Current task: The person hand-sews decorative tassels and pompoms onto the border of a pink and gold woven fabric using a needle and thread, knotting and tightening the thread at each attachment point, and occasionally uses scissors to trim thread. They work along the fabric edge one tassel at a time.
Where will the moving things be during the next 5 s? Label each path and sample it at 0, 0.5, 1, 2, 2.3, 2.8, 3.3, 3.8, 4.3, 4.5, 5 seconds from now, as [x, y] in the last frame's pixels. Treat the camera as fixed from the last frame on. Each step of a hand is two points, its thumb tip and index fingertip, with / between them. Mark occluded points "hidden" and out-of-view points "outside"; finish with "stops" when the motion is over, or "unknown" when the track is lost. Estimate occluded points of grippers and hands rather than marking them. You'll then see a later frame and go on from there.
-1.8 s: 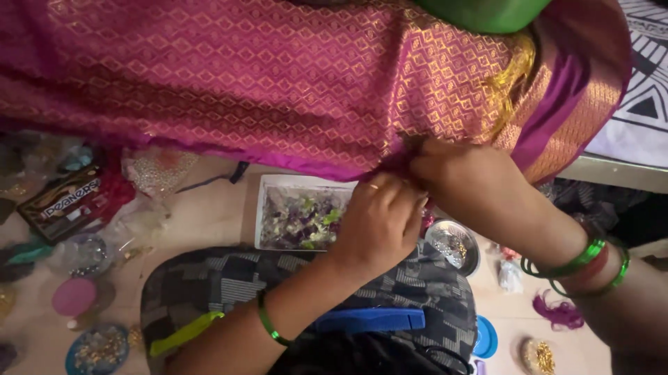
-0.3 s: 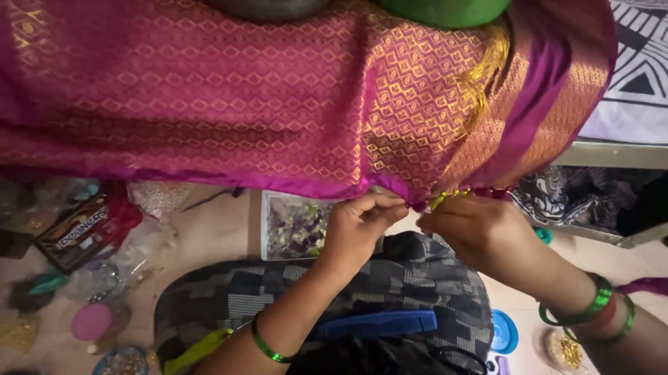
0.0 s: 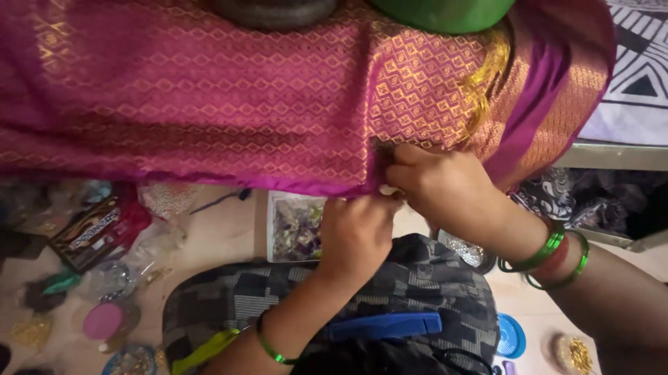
short gold thread: hidden hidden hidden hidden hidden hidden hidden [415, 205] [414, 200] [413, 197] [409, 191]
left hand: [392, 206]/[400, 200] [405, 209]/[402, 203] [415, 207]/[404, 203] [415, 211]/[408, 206] [407, 208]/[405, 206] [409, 212]/[405, 210] [413, 227]/[412, 216] [397, 212]/[404, 200] [396, 195]/[391, 201] [411, 210]/[407, 209] [405, 204]/[405, 203]
right hand: [405, 191]/[400, 184] [421, 199]/[419, 197] [421, 203]/[413, 200] [435, 203]/[430, 198] [420, 212]/[417, 200] [424, 210]/[425, 202] [418, 220]/[416, 213] [427, 219]/[430, 210] [437, 215]/[424, 200] [418, 219]/[421, 205] [420, 201]/[432, 181]

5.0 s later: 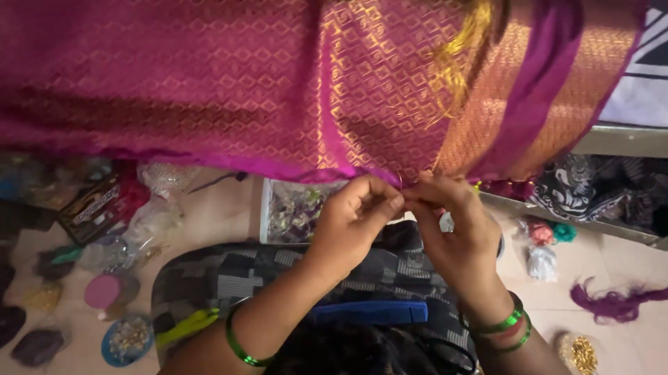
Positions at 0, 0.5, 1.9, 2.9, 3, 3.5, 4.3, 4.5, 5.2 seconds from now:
pink and gold woven fabric: [313, 83] [309, 86] [314, 105] stops
black-handled scissors: hidden hidden hidden [461, 356] [467, 313] [469, 273] [508, 244] [493, 228] [472, 212]
short gold thread: [402, 187] [389, 217] [394, 193] [394, 187] [392, 189] [395, 194] [396, 186] [395, 189] [394, 200]
left hand: [398, 200]/[398, 199] [403, 211]/[399, 201] [395, 210]/[391, 206] [386, 195]/[381, 194] [385, 196]/[380, 198] [385, 200]/[380, 203] [399, 189]/[405, 190] [396, 192]/[402, 192] [397, 195]/[404, 197]
right hand: [412, 199]/[424, 178] [420, 198]/[421, 188] [405, 263]/[400, 252] outside outside/[483, 365] [484, 334]/[496, 326] [521, 302]/[538, 260] [510, 283]/[524, 240] [501, 262]/[509, 228]

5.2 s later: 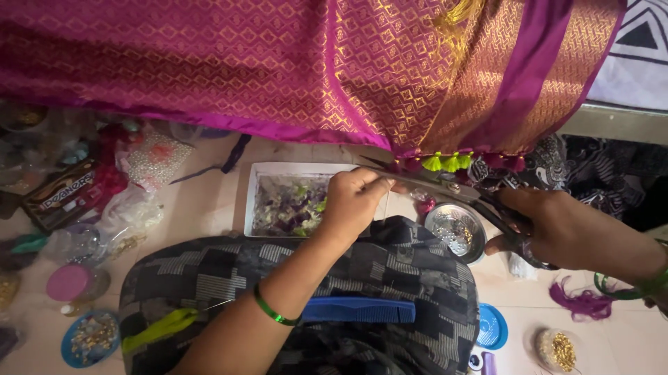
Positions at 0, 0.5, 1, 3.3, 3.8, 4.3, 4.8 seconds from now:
pink and gold woven fabric: [313, 69] [313, 69] [313, 69] [282, 44] [312, 48] [368, 75] [369, 82]
black-handled scissors: [464, 196] [451, 291] [405, 323] [405, 323] [405, 323] [405, 323] [412, 321]
short gold thread: [388, 185] [345, 215] hidden hidden hidden hidden hidden
left hand: [392, 181]/[399, 184] [349, 200]/[353, 199] [360, 213]/[366, 210] outside outside [352, 155]/[357, 156] [445, 135]/[454, 146]
right hand: [491, 247]/[499, 215] [475, 324]/[471, 298] [375, 246]/[371, 231] outside unknown

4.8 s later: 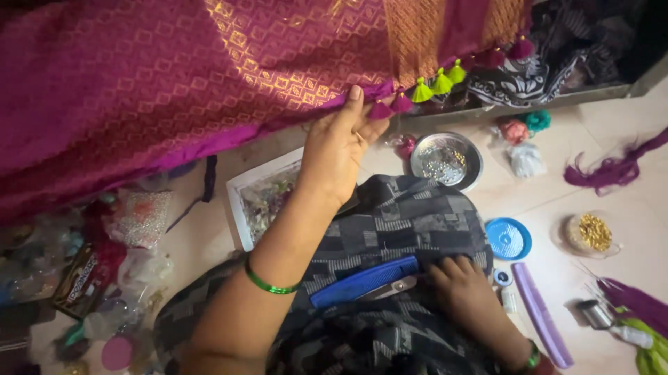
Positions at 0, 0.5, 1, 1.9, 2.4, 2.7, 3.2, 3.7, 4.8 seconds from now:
pink and gold woven fabric: [250, 68] [246, 75] [252, 77] hidden hidden hidden hidden hidden [230, 104]
black-handled scissors: [409, 282] [438, 287] [418, 297] [420, 289] stops
magenta thread bundle with needle: hidden hidden hidden hidden hidden hidden [659, 298] [542, 212] [136, 280]
left hand: [353, 94]/[371, 100] [356, 92]/[372, 105] [386, 105]/[390, 107] [237, 310]/[233, 306] [299, 258]/[295, 256] [306, 259]/[301, 257] [321, 255]/[319, 251] [373, 239]/[377, 226] [115, 253]/[116, 243]
right hand: [438, 293]/[429, 264] [484, 315]/[472, 287] [457, 322]/[443, 294] [390, 285]/[371, 273] [590, 212]/[587, 211] [582, 256]/[590, 255] [612, 256]/[614, 261] [561, 213]/[549, 213] [386, 279]/[378, 261]

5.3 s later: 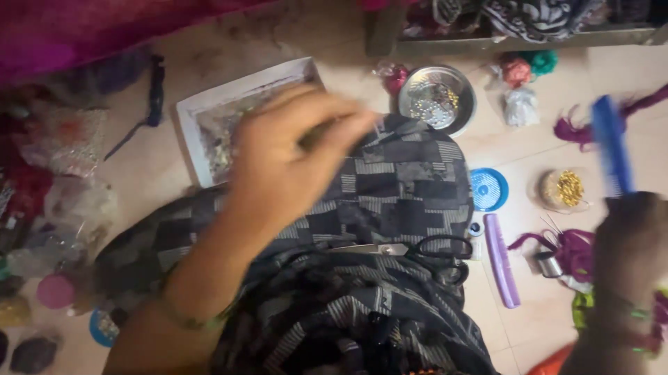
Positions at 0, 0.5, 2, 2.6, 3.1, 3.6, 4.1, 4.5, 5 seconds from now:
blue comb: [614, 151] [587, 134] [507, 144] [451, 165] [471, 175] [492, 176] [495, 190] [429, 214] [216, 292]
magenta thread bundle with needle: [274, 185] [427, 150] [376, 191] [373, 191] [386, 193] [382, 194] [313, 209] [358, 219] [520, 166]
left hand: [367, 125]/[365, 112] [369, 177]/[377, 174] [298, 214]/[306, 217] [302, 216]/[309, 219] [322, 226]/[329, 230] [306, 224]/[313, 226] [224, 194]/[234, 196] [339, 241]/[339, 234] [354, 204]/[347, 198]
right hand: [610, 212]/[615, 219] [573, 190]/[583, 190] [502, 186]/[501, 182] [490, 208]/[485, 201] [490, 211]/[496, 206] [501, 208]/[503, 206] [509, 231]/[509, 229] [373, 232]/[362, 212] outside

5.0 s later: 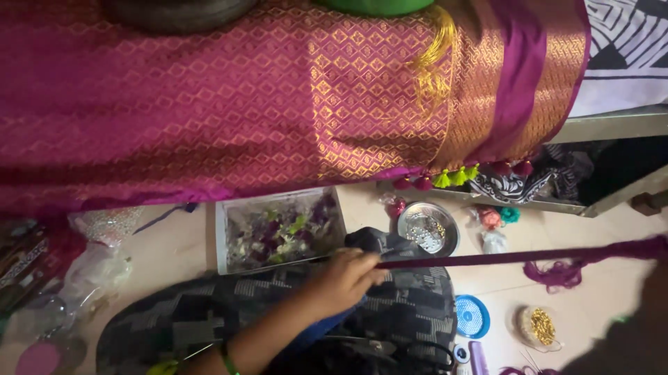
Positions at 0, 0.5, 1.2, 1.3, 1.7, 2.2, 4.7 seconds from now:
magenta thread bundle with needle: [511, 256] [398, 235] [406, 228] [403, 227] [394, 221] [393, 203] [387, 259]
left hand: [383, 276]/[374, 271] [388, 202]/[398, 204] [395, 211]/[400, 202] [394, 211]/[398, 199] [385, 195]/[397, 220] [384, 192]/[397, 196] [366, 191]/[369, 185]
right hand: [642, 235]/[628, 228] [404, 213]/[400, 217] [415, 212]/[408, 214] [413, 211]/[405, 214] [397, 219]/[395, 211] [407, 198]/[412, 199] [416, 349]/[403, 349]

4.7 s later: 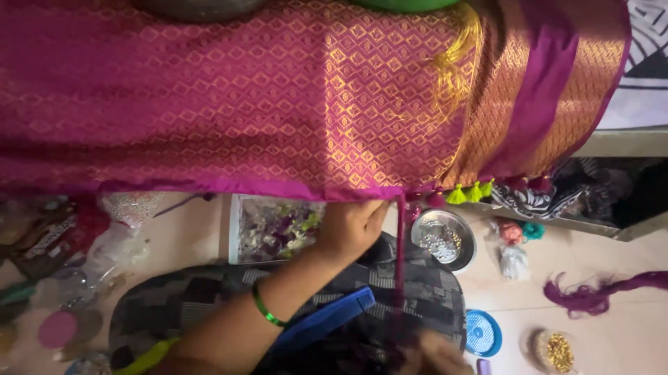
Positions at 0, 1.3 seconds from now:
pink and gold woven fabric: [313, 102] [316, 136]
left hand: [386, 199]/[390, 193] [420, 185]/[413, 187]
right hand: [425, 360]/[411, 358] [373, 297]/[359, 287]

